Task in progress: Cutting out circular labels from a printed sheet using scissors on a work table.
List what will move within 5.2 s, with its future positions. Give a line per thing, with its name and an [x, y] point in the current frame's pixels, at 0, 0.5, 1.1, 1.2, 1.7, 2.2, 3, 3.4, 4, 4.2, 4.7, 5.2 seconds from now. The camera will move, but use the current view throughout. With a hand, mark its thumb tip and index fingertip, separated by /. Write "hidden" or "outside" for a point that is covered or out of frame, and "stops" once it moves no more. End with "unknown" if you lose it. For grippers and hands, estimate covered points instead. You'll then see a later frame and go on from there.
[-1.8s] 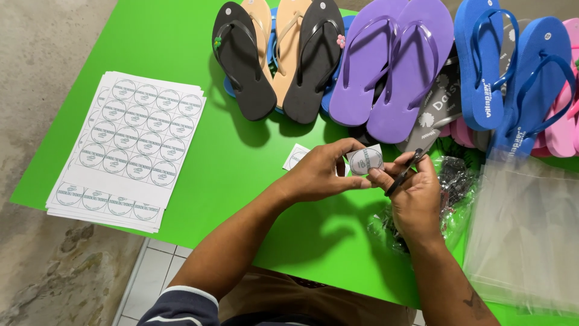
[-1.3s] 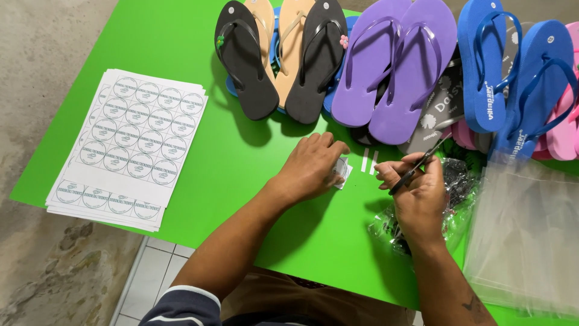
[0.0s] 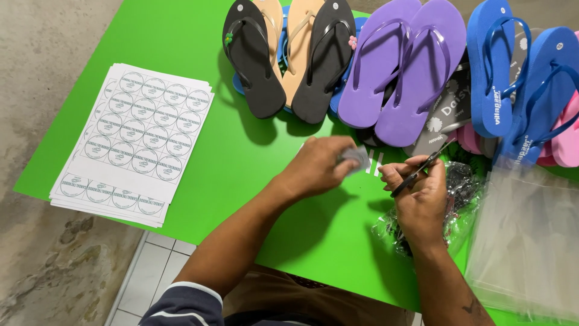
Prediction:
black-handled scissors: [422, 168] [421, 171] [411, 173] [405, 173] [392, 172] [402, 167] [421, 166] [423, 165] [419, 166] [420, 169] [426, 175] [379, 179]
square paper label with round logo: hidden hidden hidden hidden hidden [339, 118] [377, 166] [378, 160] [378, 155] [368, 141] [378, 155] [359, 131]
small stack of cut paper labels: [355, 159] [317, 165] [320, 166] [326, 165] [356, 173] [341, 180] stops
left hand: [351, 168]/[352, 155] [316, 162]/[310, 137] [311, 179]/[302, 151] [322, 176]/[316, 150] [357, 156]/[355, 158] [325, 109]/[328, 104] [369, 170]/[362, 168] [371, 174]/[366, 173] [380, 167]/[373, 169] [375, 150]/[371, 156] [379, 161]/[372, 164] [363, 137]/[358, 141]
right hand: [385, 168]/[408, 161] [385, 169]/[409, 162] [377, 172]/[400, 162] [372, 174]/[395, 163] [365, 178]/[390, 168] [375, 168]/[397, 163] [391, 166]/[414, 163] [391, 166]/[415, 163] [389, 166]/[412, 163] [397, 165]/[395, 166] [390, 169]/[414, 161] [372, 186]/[354, 201]

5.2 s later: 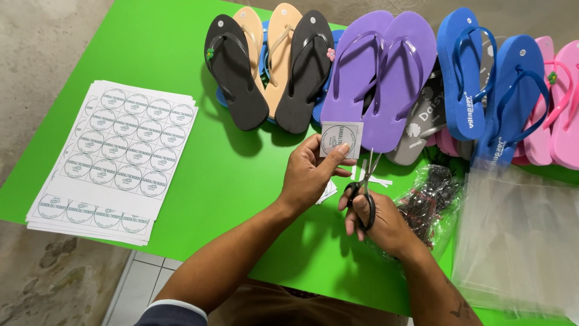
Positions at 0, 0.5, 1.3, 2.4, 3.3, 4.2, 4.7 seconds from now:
black-handled scissors: [365, 185] [357, 193] [358, 193] [357, 192] [357, 190] stops
square paper label with round logo: [341, 139] [348, 150] [348, 151] [348, 151] [346, 149] [344, 148] [339, 152]
left hand: [345, 145]/[342, 149] [353, 153]/[348, 159] [353, 153]/[347, 161] [353, 153]/[347, 159] [353, 150]/[347, 159] [353, 148]/[349, 153] [350, 145]/[345, 152]
right hand: [358, 192]/[342, 208] [347, 196]/[338, 217] [347, 192]/[339, 218] [345, 192]/[341, 219] [342, 191]/[343, 224] [338, 195]/[343, 225] [336, 197]/[342, 226]

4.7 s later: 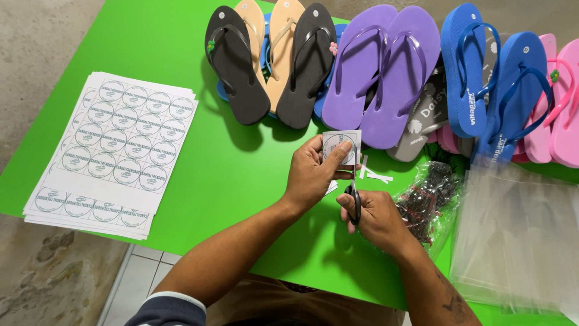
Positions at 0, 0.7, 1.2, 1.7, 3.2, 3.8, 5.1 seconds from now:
square paper label with round logo: [341, 148] [342, 150] [341, 149] [343, 153] [344, 155] stops

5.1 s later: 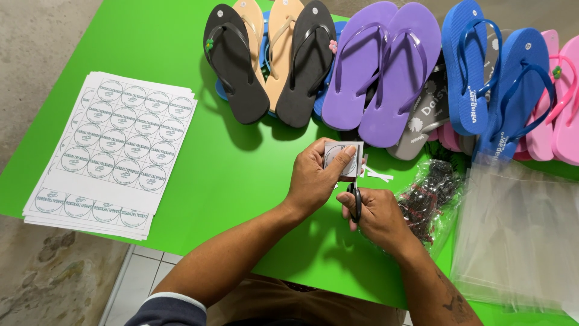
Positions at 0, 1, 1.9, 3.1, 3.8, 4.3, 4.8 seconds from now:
black-handled scissors: [356, 187] [357, 185] [358, 185] [416, 179] [402, 172] [357, 190] [357, 189]
square paper label with round logo: [343, 158] [344, 161] [344, 161] [356, 164] [351, 150] [343, 144] [347, 147]
left hand: [358, 146]/[354, 153] [356, 150]/[352, 156] [357, 150]/[353, 155] [365, 175]/[359, 144] [359, 150]/[352, 155] [351, 143]/[345, 147] [352, 145]/[346, 151]
right hand: [338, 193]/[344, 219] [340, 190]/[343, 216] [338, 190]/[345, 219] [370, 172]/[390, 167] [387, 169]/[366, 179] [349, 194]/[340, 219] [349, 191]/[342, 219]

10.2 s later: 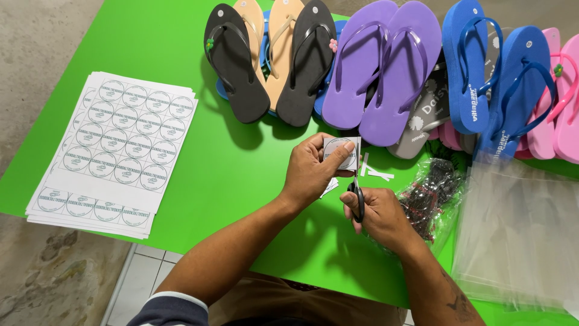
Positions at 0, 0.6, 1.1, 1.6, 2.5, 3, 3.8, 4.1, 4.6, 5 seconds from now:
black-handled scissors: [356, 185] [356, 185] [356, 185] [357, 184] [357, 184] [357, 185] [357, 184] [357, 184] [362, 181] [395, 178]
right hand: [341, 190]/[346, 220] [340, 191]/[347, 221] [340, 191]/[346, 220] [341, 190]/[347, 219] [341, 190]/[347, 219] [342, 189]/[348, 219] [341, 189]/[348, 219] [341, 189]/[348, 219] [350, 180]/[341, 213] [401, 165]/[361, 179]

